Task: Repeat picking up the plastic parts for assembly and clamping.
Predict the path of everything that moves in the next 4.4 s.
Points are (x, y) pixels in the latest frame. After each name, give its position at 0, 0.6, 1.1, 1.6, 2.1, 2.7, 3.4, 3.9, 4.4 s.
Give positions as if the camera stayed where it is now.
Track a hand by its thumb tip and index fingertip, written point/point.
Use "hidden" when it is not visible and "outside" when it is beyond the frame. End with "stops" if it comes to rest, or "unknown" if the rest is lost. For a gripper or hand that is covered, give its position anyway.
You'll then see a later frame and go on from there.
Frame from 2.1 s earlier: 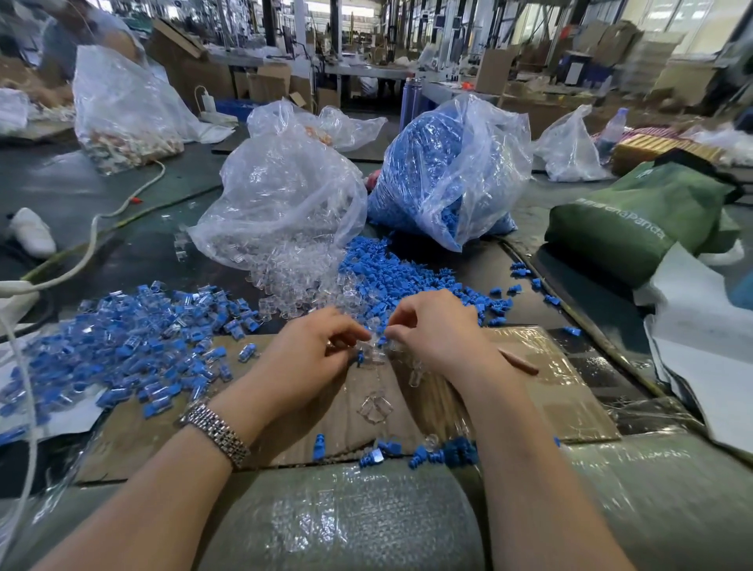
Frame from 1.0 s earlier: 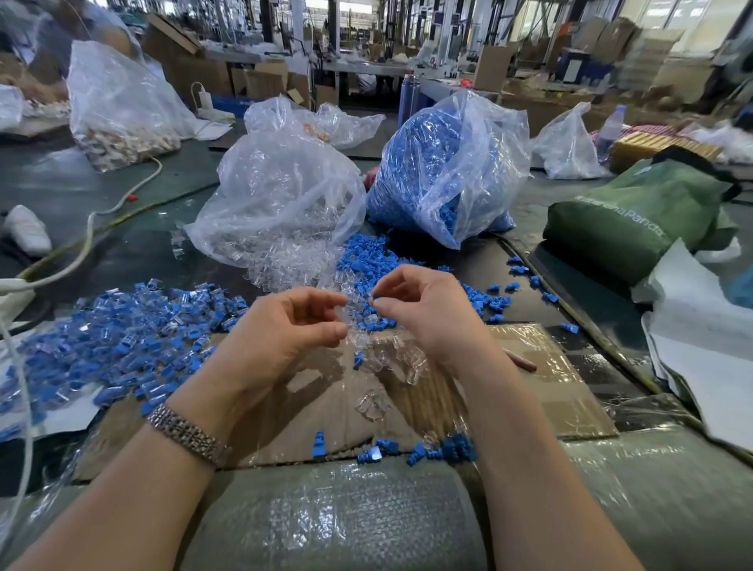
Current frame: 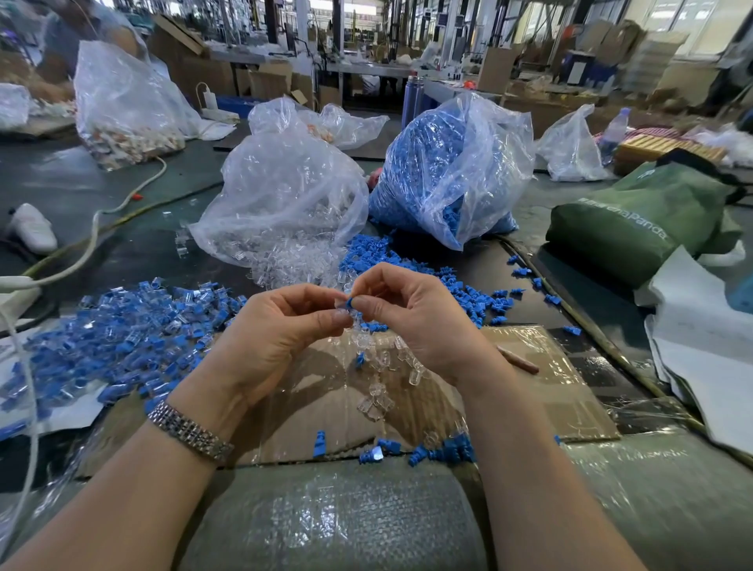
pliers with red and taped handles: (511, 357) (447, 328) (426, 305) (376, 320) (374, 318) (453, 327) (492, 341) stops
small blue plastic part: (348, 305) (343, 300) (329, 280) (332, 285) (335, 287) hidden hidden hidden hidden
small clear plastic part: (342, 307) (335, 303) (320, 285) (324, 288) (329, 292) hidden hidden hidden hidden
small blue plastic part: hidden hidden hidden hidden hidden hidden hidden (380, 317) (365, 311)
small clear plastic part: hidden hidden hidden hidden hidden hidden hidden (366, 374) (358, 322)
left hand: (343, 323)/(349, 304) (337, 319)/(342, 299) (322, 299)/(326, 279) (329, 297)/(330, 279) (334, 297)/(335, 283) (237, 317)/(244, 320) (360, 383)/(355, 367) (376, 383)/(358, 372) (362, 329)/(343, 325)
right hand: (354, 303)/(354, 306) (426, 338)/(460, 332) (407, 309)/(424, 328) (353, 329)/(371, 359) (341, 317)/(369, 355) (431, 337)/(464, 342) (367, 342)/(363, 343) (383, 307)/(385, 312) (370, 301)/(369, 305)

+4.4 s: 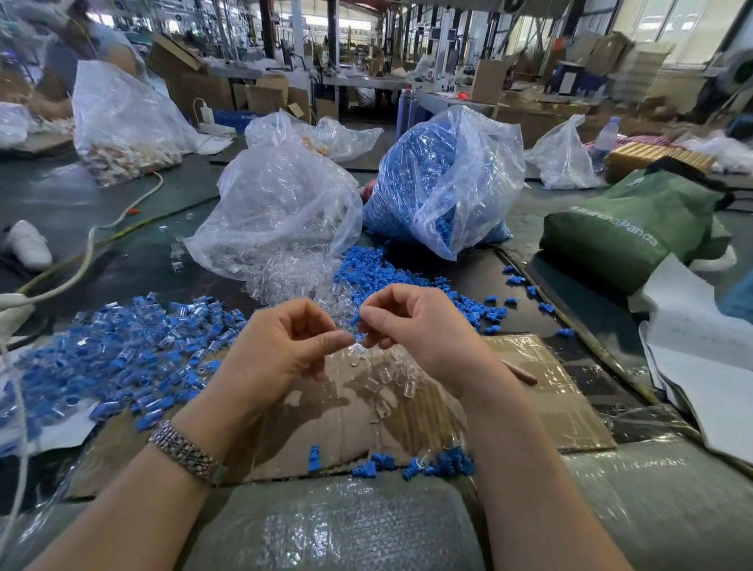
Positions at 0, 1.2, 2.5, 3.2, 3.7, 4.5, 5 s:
pliers with red and taped handles: (515, 371) (515, 371) (352, 326) (341, 327) (444, 331) (509, 372) (509, 372)
small blue plastic part: (358, 324) (340, 318) (312, 281) (321, 293) hidden hidden hidden
small clear plastic part: (351, 336) (335, 320) (306, 289) (311, 295) hidden hidden hidden
small blue plastic part: hidden hidden hidden hidden hidden (364, 352) (367, 319)
small clear plastic part: hidden hidden hidden hidden hidden (350, 365) (345, 348)
left hand: (354, 342)/(336, 339) (333, 328)/(347, 315) (308, 294)/(312, 280) (314, 304)/(320, 289) (232, 326)/(239, 330) (353, 366)/(359, 356) (340, 355)/(346, 345)
right hand: (362, 313)/(362, 318) (346, 318)/(344, 318) (354, 344)/(357, 365) (333, 335)/(356, 359) (444, 341)/(466, 343) (368, 348)/(365, 346) (365, 325)/(369, 321)

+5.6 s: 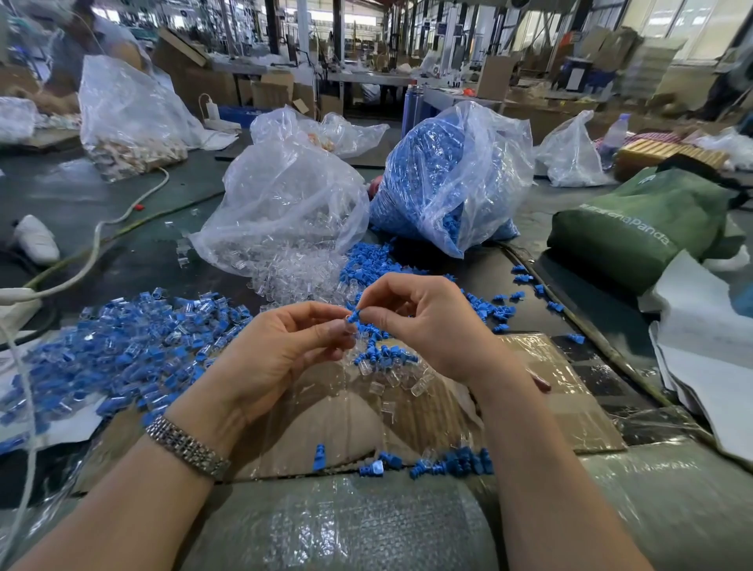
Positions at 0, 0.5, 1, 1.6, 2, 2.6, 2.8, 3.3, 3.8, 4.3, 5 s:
pliers with red and taped handles: (537, 379) (537, 379) (454, 328) (436, 309) (372, 325) (369, 330) (401, 311) (450, 332) (529, 372) stops
small blue plastic part: (354, 317) (351, 324) (350, 316) (332, 293) (330, 289) (332, 298) hidden hidden hidden hidden hidden
small clear plastic part: (348, 323) (347, 326) (341, 318) (330, 301) (325, 297) (327, 302) hidden hidden hidden hidden hidden
left hand: (339, 330)/(350, 321) (347, 339)/(353, 323) (342, 332)/(350, 319) (323, 310)/(331, 294) (324, 307)/(330, 290) (327, 310)/(333, 293) (294, 295)/(291, 284) (275, 322)/(284, 319) (372, 375)/(377, 363) (366, 370)/(372, 361) (365, 362)/(348, 352)
right hand: (362, 316)/(362, 314) (360, 326)/(357, 323) (428, 332)/(461, 326) (425, 322)/(442, 341) (357, 338)/(369, 364) (347, 335)/(372, 360) (373, 317)/(396, 344) (426, 343)/(465, 351) (393, 353)/(394, 350) (395, 344)/(389, 335) (385, 329)/(374, 330)

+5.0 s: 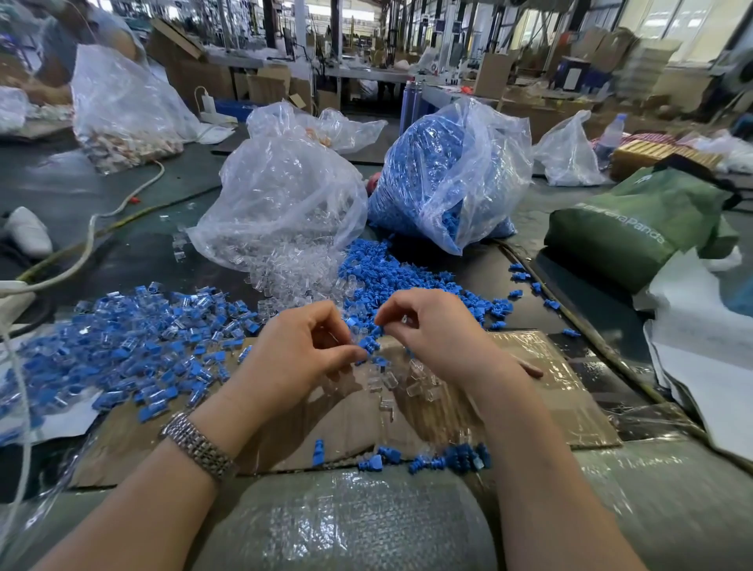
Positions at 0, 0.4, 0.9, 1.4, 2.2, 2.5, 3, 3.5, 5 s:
pliers with red and taped handles: (527, 367) (527, 367) (527, 367) (487, 344) (447, 320) (428, 308) (380, 325) (377, 327) (530, 366)
small blue plastic part: (376, 327) (361, 329) (359, 315) (358, 314) (330, 291) (324, 282) (324, 294) (331, 297) hidden
small clear plastic part: (356, 350) (357, 339) (355, 318) (352, 313) (325, 298) (319, 289) (321, 296) (328, 299) hidden
left hand: (364, 357)/(347, 348) (365, 350)/(346, 338) (352, 331)/(363, 318) (353, 326)/(360, 310) (323, 305)/(329, 291) (318, 301)/(323, 284) (330, 305)/(333, 287) (329, 306)/(335, 286) (386, 372)/(380, 365)
right hand: (384, 326)/(374, 326) (368, 332)/(366, 328) (369, 320)/(367, 307) (369, 320)/(367, 308) (452, 339)/(458, 347) (404, 317)/(416, 341) (358, 338)/(376, 362) (350, 332)/(374, 358) (408, 355)/(404, 348)

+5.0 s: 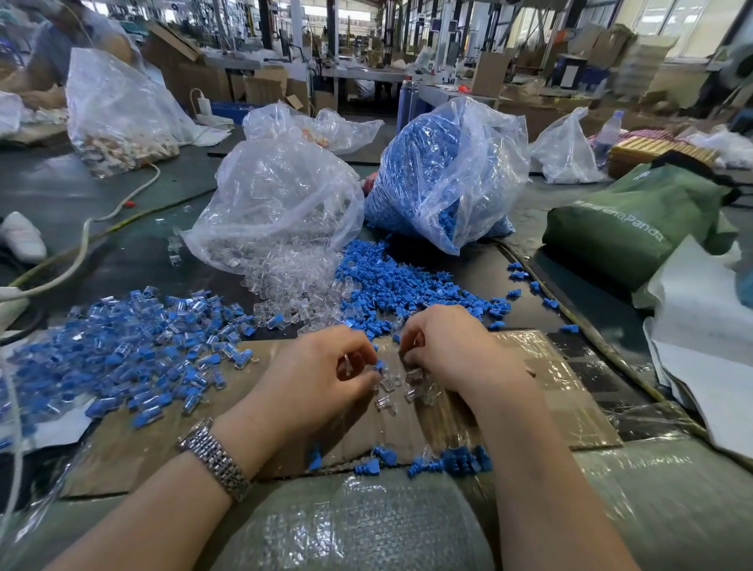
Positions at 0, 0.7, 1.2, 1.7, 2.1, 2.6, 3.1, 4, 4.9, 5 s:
pliers with red and taped handles: (529, 373) (529, 373) (529, 373) (529, 373) (529, 373) (529, 373) (443, 335) (382, 332) (446, 324) (445, 333)
small blue plastic part: hidden hidden (365, 307) (346, 329) (350, 316) (352, 316) (345, 311) (331, 296) hidden hidden
small clear plastic part: hidden (363, 379) (340, 318) (341, 327) (343, 318) (346, 318) (336, 313) (325, 300) hidden hidden
left hand: (383, 375)/(376, 368) (368, 387)/(375, 371) (337, 315)/(344, 309) (346, 320)/(352, 333) (344, 331)/(357, 321) (345, 331)/(356, 318) (340, 325)/(349, 308) (329, 312)/(334, 292) (245, 322)/(249, 321) (249, 325)/(255, 320)
right hand: (406, 357)/(401, 349) (408, 318)/(400, 319) (369, 312)/(365, 308) (354, 333)/(347, 324) (358, 318)/(353, 312) (363, 315)/(357, 301) (433, 349)/(459, 353) (366, 346)/(383, 372) (427, 329)/(453, 336) (427, 342)/(455, 339)

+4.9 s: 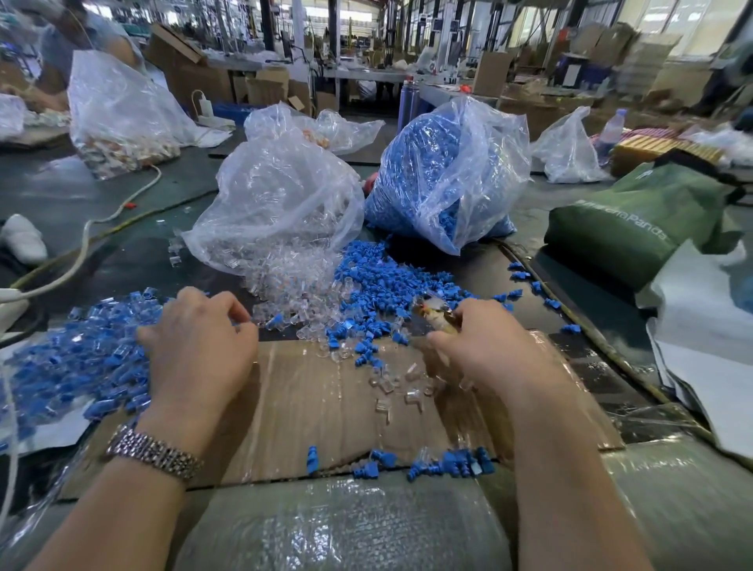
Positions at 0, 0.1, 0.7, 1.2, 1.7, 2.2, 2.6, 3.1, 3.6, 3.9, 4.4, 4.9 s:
pliers with red and taped handles: (445, 325) (444, 334) (512, 370) (512, 370) (512, 370) (512, 370) (512, 370) (432, 340) (423, 312) (370, 326) (372, 333) (417, 306)
small blue plastic part: hidden hidden hidden (374, 325) (359, 329) (356, 326) (362, 320) (341, 307) (320, 284) (320, 284) (329, 295) hidden
small clear plastic part: hidden hidden hidden (354, 347) (352, 332) (350, 328) (352, 323) (330, 308) (317, 292) (317, 291) (325, 300) hidden
left hand: (243, 323)/(247, 323) (248, 326)/(254, 321) (382, 377)/(368, 372) (356, 367)/(355, 345) (350, 340)/(359, 327) (348, 339)/(357, 323) (343, 338)/(354, 322) (327, 321)/(343, 304) (309, 303)/(321, 286) (314, 300)/(322, 281) (324, 308)/(331, 288) (270, 307)/(276, 306)
right hand: (427, 330)/(453, 337) (427, 342)/(455, 340) (370, 361)/(373, 364) (375, 327)/(373, 327) (372, 327)/(362, 324) (366, 333)/(360, 327) (369, 330)/(365, 317) (425, 353)/(456, 351) (413, 320)/(426, 349) (360, 340)/(374, 365) (346, 334)/(369, 364) (389, 318)/(409, 327)

